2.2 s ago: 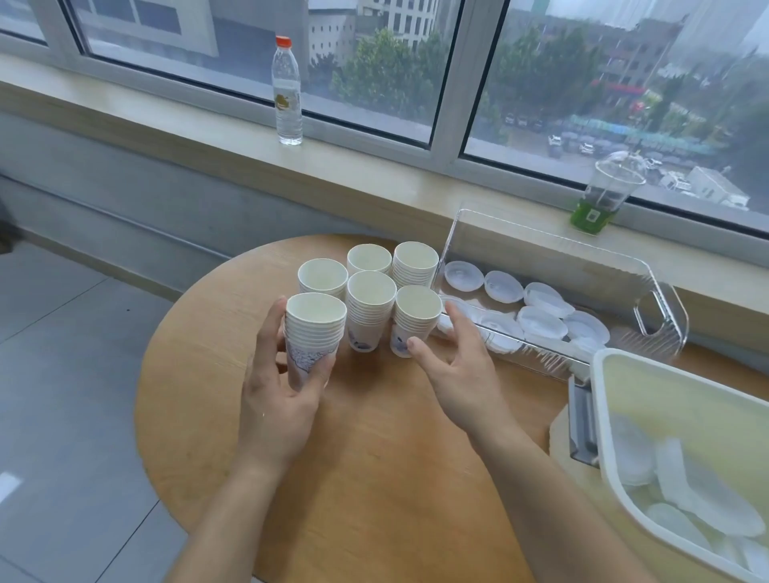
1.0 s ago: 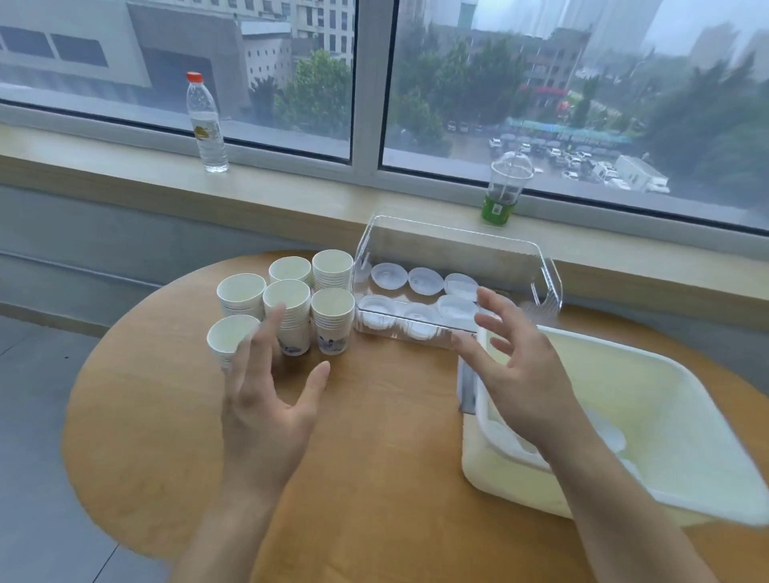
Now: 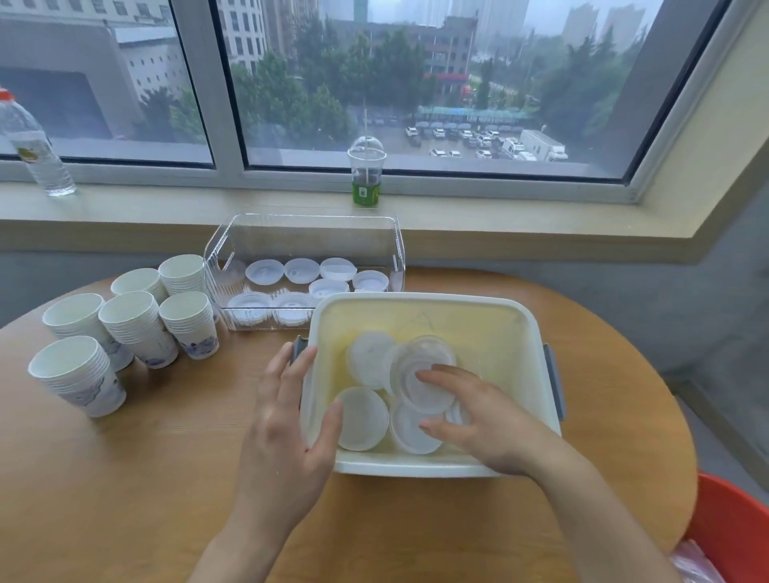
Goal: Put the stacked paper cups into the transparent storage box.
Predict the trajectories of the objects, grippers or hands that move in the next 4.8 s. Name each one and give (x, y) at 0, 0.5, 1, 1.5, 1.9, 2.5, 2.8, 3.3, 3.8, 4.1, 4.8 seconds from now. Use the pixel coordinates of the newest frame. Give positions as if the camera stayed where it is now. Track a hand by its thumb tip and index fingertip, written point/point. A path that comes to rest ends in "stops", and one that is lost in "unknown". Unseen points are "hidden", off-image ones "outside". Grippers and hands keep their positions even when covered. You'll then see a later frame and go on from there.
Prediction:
white plastic storage box marked A: (430, 385) (479, 371) (504, 353) (500, 296) (491, 270) (488, 257) (488, 253) (476, 253) stops
white cup lids: (250, 308) (250, 308) (250, 308) (250, 308) (250, 308) (250, 308) (250, 308) (250, 308) (250, 308) (250, 308) (293, 297)
left hand: (337, 406)/(316, 349) (394, 377)/(382, 339) (438, 339)/(424, 312) (437, 282)/(416, 261) (430, 266)/(419, 236) (434, 267)/(439, 228) (437, 270)/(442, 228) (416, 276)/(410, 238) (294, 304)/(290, 281) (276, 314)/(264, 289) (268, 307)/(257, 285)
right hand: (422, 418)/(416, 369) (458, 426)/(451, 420) (494, 376)/(501, 387) (498, 300)/(499, 311) (489, 269)/(489, 279) (492, 256)/(491, 267) (494, 252)/(491, 264) (471, 244)/(470, 242) (332, 280)/(330, 269) (295, 282)/(296, 271) (303, 288)/(296, 282)

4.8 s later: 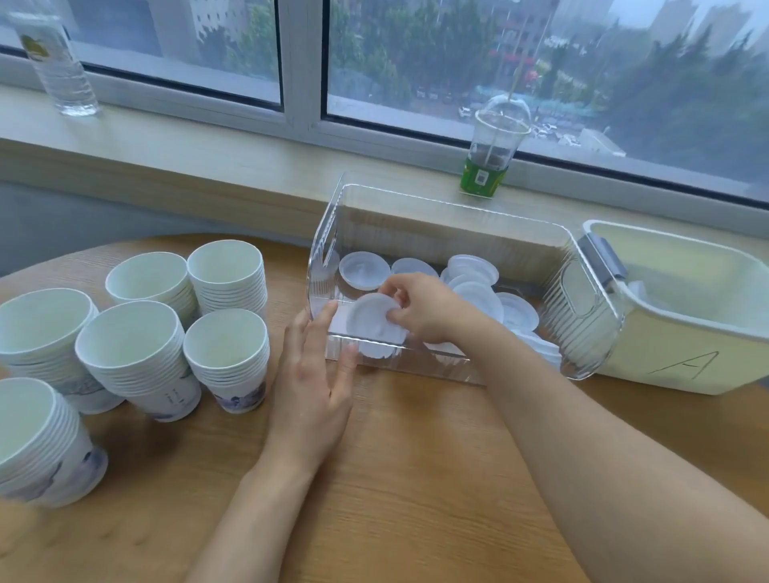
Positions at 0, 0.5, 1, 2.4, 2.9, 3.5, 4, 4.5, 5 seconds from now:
stack of paper cups: (42, 442) (42, 442) (42, 442) (42, 442) (42, 442) (40, 430) (138, 428) (333, 348) (349, 344)
stack of paper cups: (231, 359) (231, 359) (231, 359) (231, 359) (231, 359) (250, 359) (347, 338) (435, 256) (390, 247)
white cup lids: (376, 322) (511, 293) (525, 309) stops
left hand: (349, 344)/(334, 303) (347, 349)/(334, 303) (345, 346)/(332, 303) (338, 391)/(318, 340) (177, 480)/(164, 449) (75, 481)/outside (182, 470)/(98, 421) (354, 376)/(290, 302) (362, 371)/(306, 306)
right hand: (392, 310)/(381, 298) (524, 265)/(520, 243) (372, 287)/(375, 275) (386, 333)/(382, 302) (223, 388)/(246, 301) (211, 382)/(244, 292) (320, 363)/(358, 269) (422, 261)/(467, 210) (375, 251)/(408, 209)

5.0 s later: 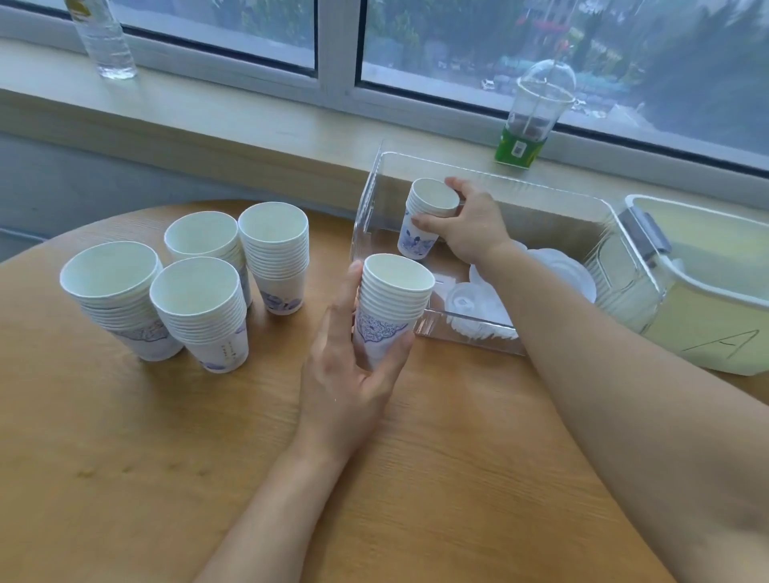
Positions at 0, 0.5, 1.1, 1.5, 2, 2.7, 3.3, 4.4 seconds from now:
stack of paper cups: (390, 308) (393, 310) (381, 305) (384, 308) (420, 274) (449, 223) (441, 220) (439, 193)
stack of paper cups: (425, 218) (398, 210) (365, 192) stops
left hand: (405, 333)/(353, 268) (409, 336)/(360, 268) (402, 326)/(348, 264) (403, 326)/(354, 263) (413, 336)/(351, 266) (417, 343)/(359, 267) (415, 341)/(355, 268) (263, 302)/(241, 280)
right hand: (412, 220)/(446, 179) (390, 212)/(422, 172) (405, 211)/(418, 195) (382, 319)/(406, 255) (415, 275)/(448, 217) (434, 222)/(471, 178) (428, 222)/(465, 181) (262, 250)/(280, 177)

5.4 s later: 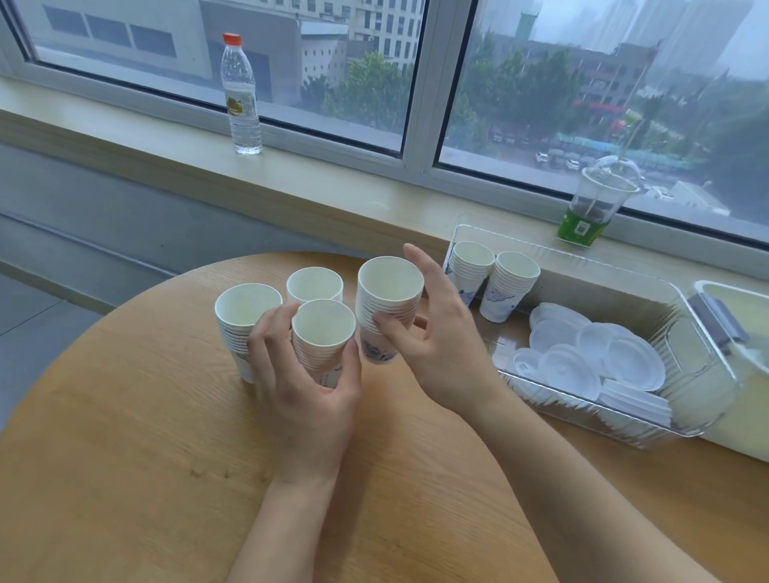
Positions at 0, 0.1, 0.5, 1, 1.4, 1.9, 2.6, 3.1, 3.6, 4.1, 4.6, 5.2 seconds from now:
stack of paper cups: (386, 309) (401, 306) (508, 274) (471, 297) (466, 293) (475, 282) stops
stack of paper cups: (323, 341) (329, 341) (358, 339) (385, 341) (392, 338) (426, 344) (537, 297) (515, 311) (510, 309) (525, 294) stops
stack of paper cups: (315, 287) (315, 287) (315, 287) (315, 287) (315, 287) (315, 287) (315, 287) (315, 287) (315, 287) (315, 287) (320, 306) (328, 301)
stack of paper cups: (245, 327) (245, 327) (245, 327) (245, 327) (245, 327) (245, 327) (245, 327) (245, 327) (245, 327) (245, 327) (252, 327) (269, 320)
left hand: (349, 343)/(292, 307) (354, 345)/(297, 307) (380, 351)/(326, 305) (402, 372)/(373, 323) (411, 368)/(372, 321) (439, 380)/(400, 330) (464, 405)/(425, 326) (468, 411)/(432, 331) (465, 406)/(430, 331) (360, 341)/(334, 303) (291, 333)/(204, 312) (305, 335)/(250, 316)
right hand: (376, 315)/(405, 248) (395, 306)/(424, 242) (521, 267)/(556, 217) (469, 289)/(496, 248) (458, 285)/(490, 251) (464, 326)/(476, 289) (532, 306)/(560, 261) (501, 310)/(533, 279) (495, 309)/(532, 274) (378, 308)/(399, 254) (301, 327)/(339, 256) (312, 318)/(346, 259)

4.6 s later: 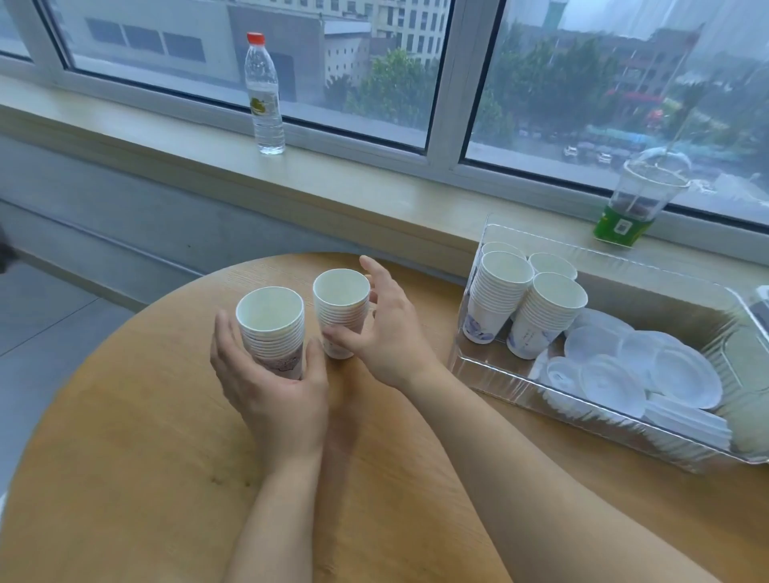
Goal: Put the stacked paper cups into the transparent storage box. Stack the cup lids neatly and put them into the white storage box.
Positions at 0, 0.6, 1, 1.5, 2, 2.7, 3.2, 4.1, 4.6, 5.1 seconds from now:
stack of paper cups: (341, 311) (349, 307) (464, 283) (513, 307) (493, 332) stops
stack of paper cups: (273, 332) (290, 324) (330, 322) (401, 338) (412, 341) (459, 360) (579, 331) (551, 351) stops
white cup lids: (681, 374) (681, 374) (681, 374) (681, 374) (681, 374) (681, 374) (681, 374) (681, 374) (681, 374) (664, 359)
left hand: (311, 338)/(225, 317) (326, 340)/(271, 320) (365, 339)/(320, 319) (421, 367)/(377, 315) (435, 372)/(387, 318) (474, 393)/(429, 329) (499, 411)/(460, 340) (501, 428)/(465, 344) (493, 417)/(463, 346) (592, 434)/(590, 385)
right hand: (322, 332)/(361, 258) (333, 323)/(369, 262) (448, 296)/(504, 229) (493, 319)/(548, 269) (478, 352)/(515, 297) (522, 347)/(526, 296) (580, 343)/(601, 278) (536, 366)/(562, 304) (554, 365)/(582, 302) (588, 371)/(619, 309)

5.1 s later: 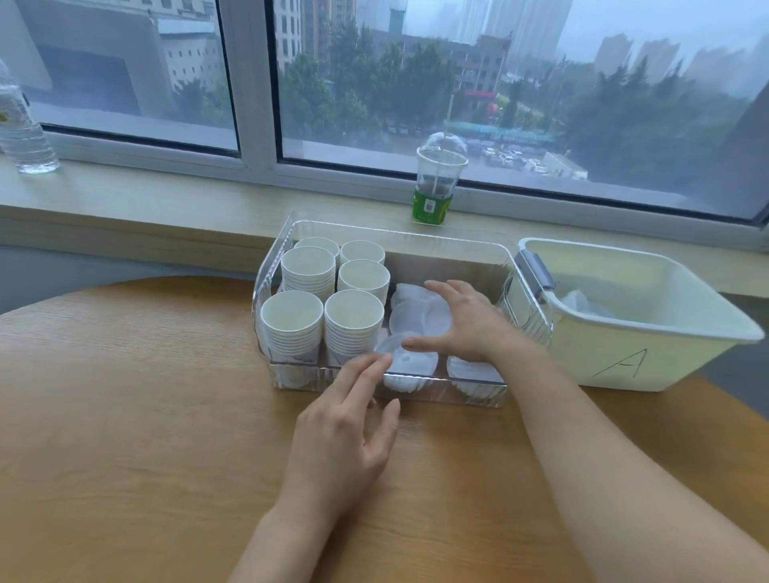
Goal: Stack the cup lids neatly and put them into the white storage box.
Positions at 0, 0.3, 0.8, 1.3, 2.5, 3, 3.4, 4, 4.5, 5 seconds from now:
white cup lids: (460, 316) (452, 311) (440, 303) (474, 463) (497, 483) stops
white cup lid: (415, 320) (413, 311) (416, 359) (421, 423) (414, 438) (414, 438) (414, 438) hidden hidden hidden
bunch of white cup lids: (406, 361) (406, 361) (406, 361) (406, 361) (406, 361) (407, 335) (424, 319) (488, 477) (462, 470) (439, 489)
left hand: (394, 404)/(390, 358) (390, 403)/(386, 360) (391, 403)/(387, 360) (386, 393)/(390, 359) (393, 403)/(398, 365) (393, 403)/(395, 365) (397, 408)/(397, 363) (445, 432)/(414, 375) (419, 417)/(412, 379) (403, 395)/(401, 363)
right hand: (401, 343)/(426, 280) (399, 348)/(420, 278) (422, 327)/(426, 283) (459, 496)/(440, 436) (385, 366)/(402, 295) (395, 332)/(401, 303) (432, 306)/(427, 295) (453, 451)/(445, 434) (470, 425)/(474, 388) (432, 366)/(444, 309)

